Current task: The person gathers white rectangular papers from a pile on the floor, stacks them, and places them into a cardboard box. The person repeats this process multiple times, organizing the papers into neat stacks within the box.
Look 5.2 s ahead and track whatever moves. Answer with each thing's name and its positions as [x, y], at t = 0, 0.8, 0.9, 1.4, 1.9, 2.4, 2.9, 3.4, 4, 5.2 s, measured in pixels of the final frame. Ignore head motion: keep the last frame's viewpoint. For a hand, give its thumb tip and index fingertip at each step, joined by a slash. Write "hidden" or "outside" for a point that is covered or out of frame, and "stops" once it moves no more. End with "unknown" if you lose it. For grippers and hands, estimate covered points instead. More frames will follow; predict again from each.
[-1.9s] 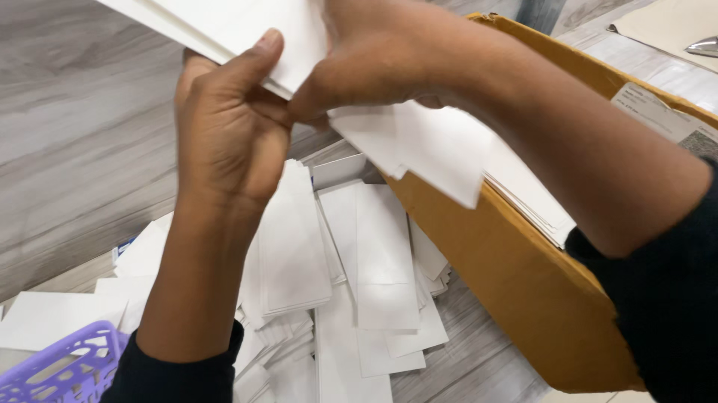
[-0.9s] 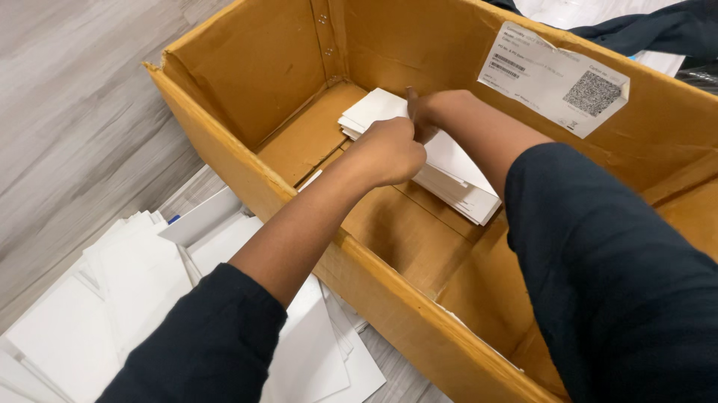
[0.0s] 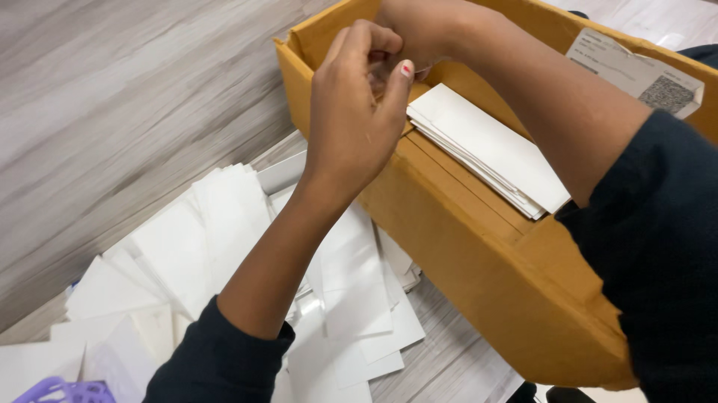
stack of white papers: hidden [332, 279] [333, 276] [324, 289] [281, 310] [257, 336] [258, 328] [255, 330] [259, 326] [246, 332]
left hand: [402, 66]/[392, 55] [263, 309]/[259, 291] [265, 319]/[260, 301] [272, 322]/[267, 311] [258, 335]/[213, 302] [242, 344]/[189, 320] [242, 342]/[222, 318] [230, 343]/[220, 325] [246, 346]/[219, 324] [224, 342]/[223, 323]
right hand: [396, 82]/[399, 71] [282, 277]/[317, 247] [299, 291]/[339, 241] [334, 288]/[335, 246] [306, 296]/[298, 266] [324, 308]/[363, 241] [339, 287]/[352, 260] [342, 280]/[350, 266] [312, 323]/[312, 306] [346, 278]/[352, 267]

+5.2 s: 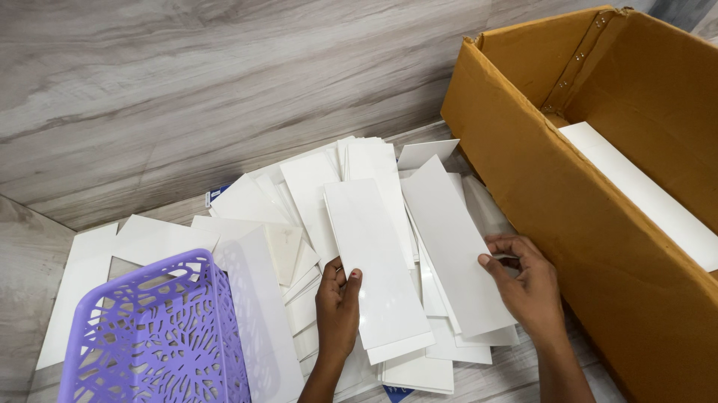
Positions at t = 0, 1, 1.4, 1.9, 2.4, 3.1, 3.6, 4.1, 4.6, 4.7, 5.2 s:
stack of white papers: [378, 269] [378, 270] [376, 271] [377, 272] [376, 281] [371, 281] [382, 280] stops
left hand: [357, 270]/[353, 256] [366, 274]/[354, 258] [365, 272]/[353, 256] [363, 273]/[353, 257] [375, 280]/[354, 261] [369, 281]/[349, 259] [367, 273]/[350, 259] [371, 280]/[348, 259] stops
right hand: [483, 253]/[490, 247] [438, 283]/[477, 245] [461, 270]/[476, 241] [508, 255]/[519, 234] [420, 288]/[418, 267] [464, 260]/[483, 241] [431, 280]/[432, 263] [431, 283]/[487, 245] [464, 256]/[483, 246] [468, 255]/[482, 244] [481, 252]/[482, 252]

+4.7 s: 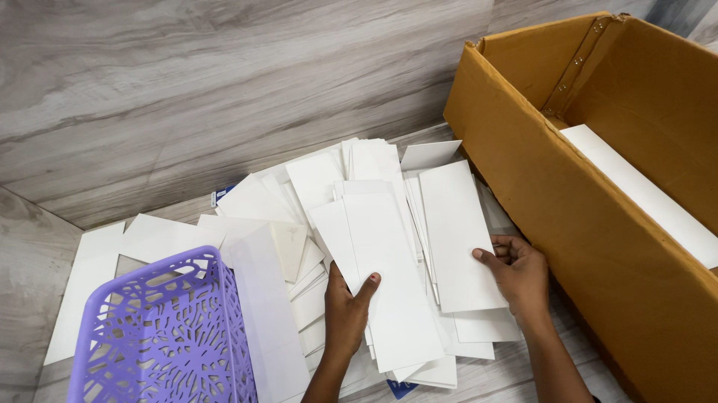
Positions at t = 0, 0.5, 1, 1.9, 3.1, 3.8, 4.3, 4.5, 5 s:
stack of white papers: [385, 276] [385, 277] [392, 271] [422, 235] [520, 215] outside [717, 158] outside [652, 120]
left hand: [377, 274]/[356, 253] [377, 276]/[360, 257] [376, 271]/[361, 258] [412, 269]/[387, 241] [520, 226]/[488, 198] [701, 142]/[672, 143] [688, 150]/[647, 146] [694, 146]/[655, 139] [647, 116]/[621, 120]
right hand: [474, 253]/[487, 242] [486, 251]/[488, 251] [438, 275]/[443, 261] [424, 279]/[433, 239] [551, 345]/[613, 244] outside outside outside outside

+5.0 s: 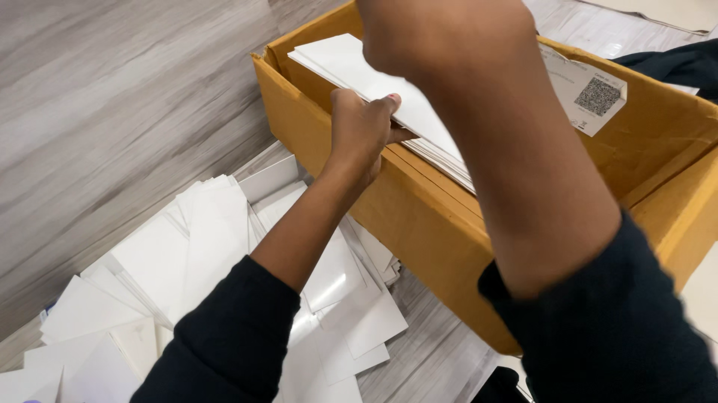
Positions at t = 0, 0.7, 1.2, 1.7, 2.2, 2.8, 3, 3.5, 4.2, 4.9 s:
stack of white papers: [395, 98] [453, 106] [468, 132] [462, 142] [456, 146] [447, 152] [450, 146] [446, 152] [437, 167] [437, 167]
stack of white papers: hidden hidden hidden hidden hidden hidden hidden hidden [195, 281] [222, 301]
left hand: [396, 93]/[385, 100] [458, 98]/[434, 101] [459, 124]/[451, 117] [461, 113]/[447, 99] [392, 116]/[399, 98] [391, 95]/[397, 90] [383, 88]/[392, 81] [239, 144]/[254, 125] [242, 313]/[179, 299] [222, 335]/[174, 317]
right hand: [410, 10]/[399, 8] [427, 100]/[434, 100] [443, 121]/[463, 104] [443, 145]/[453, 105] [424, 153]/[390, 94] [404, 144]/[388, 112] [398, 128]/[392, 104] [287, 141]/[290, 117] [249, 304]/[246, 280] [262, 304]/[268, 294]

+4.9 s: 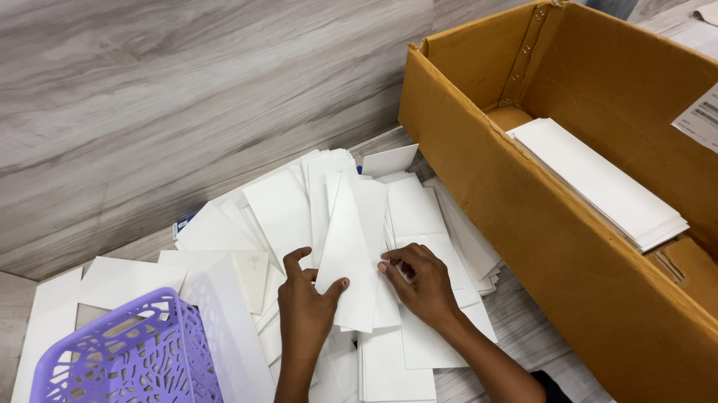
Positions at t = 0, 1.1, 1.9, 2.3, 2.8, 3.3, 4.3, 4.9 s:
stack of white papers: [350, 252] [390, 242] [417, 238] [397, 249] [402, 257] [419, 255] [416, 256] [411, 263]
left hand: [348, 281]/[309, 253] [371, 271]/[333, 243] [320, 271]/[298, 274] [352, 269]/[346, 273] [382, 302]/[363, 281] [338, 271]/[304, 275] [333, 272]/[307, 273] [282, 256]/[281, 260]
right hand: [382, 266]/[386, 260] [398, 254]/[395, 240] [421, 243]/[418, 230] [415, 239]/[412, 235] [404, 256]/[409, 242] [418, 255]/[419, 236] stops

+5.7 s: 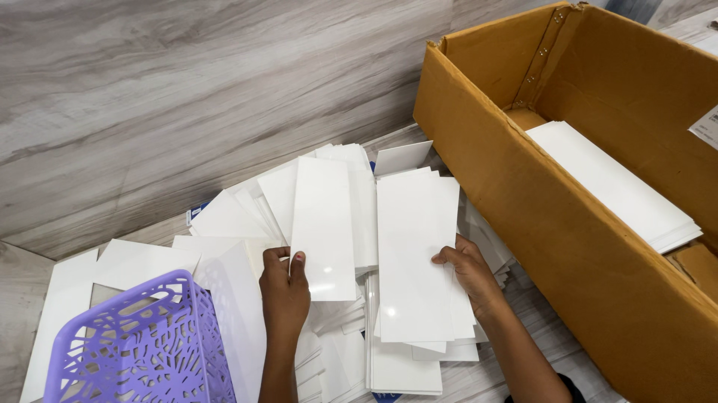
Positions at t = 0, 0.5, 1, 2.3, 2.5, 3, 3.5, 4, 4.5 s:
stack of white papers: [418, 256] [409, 256] [432, 234] [652, 129] [649, 143] [607, 184] stops
left hand: [300, 253]/[293, 255] [384, 278]/[359, 264] [398, 272]/[380, 242] [626, 117]/[629, 121] [626, 139]/[624, 140] [639, 152]/[634, 146] [586, 101]/[574, 96] [380, 218]/[374, 200] [329, 250]/[321, 236]
right hand: [435, 258]/[429, 245] [415, 257]/[419, 237] [428, 269]/[428, 240] [638, 158]/[673, 105] [665, 169]/[688, 132] [662, 153]/[661, 145] [560, 95]/[561, 71] [390, 217]/[392, 192] [369, 282]/[362, 248]

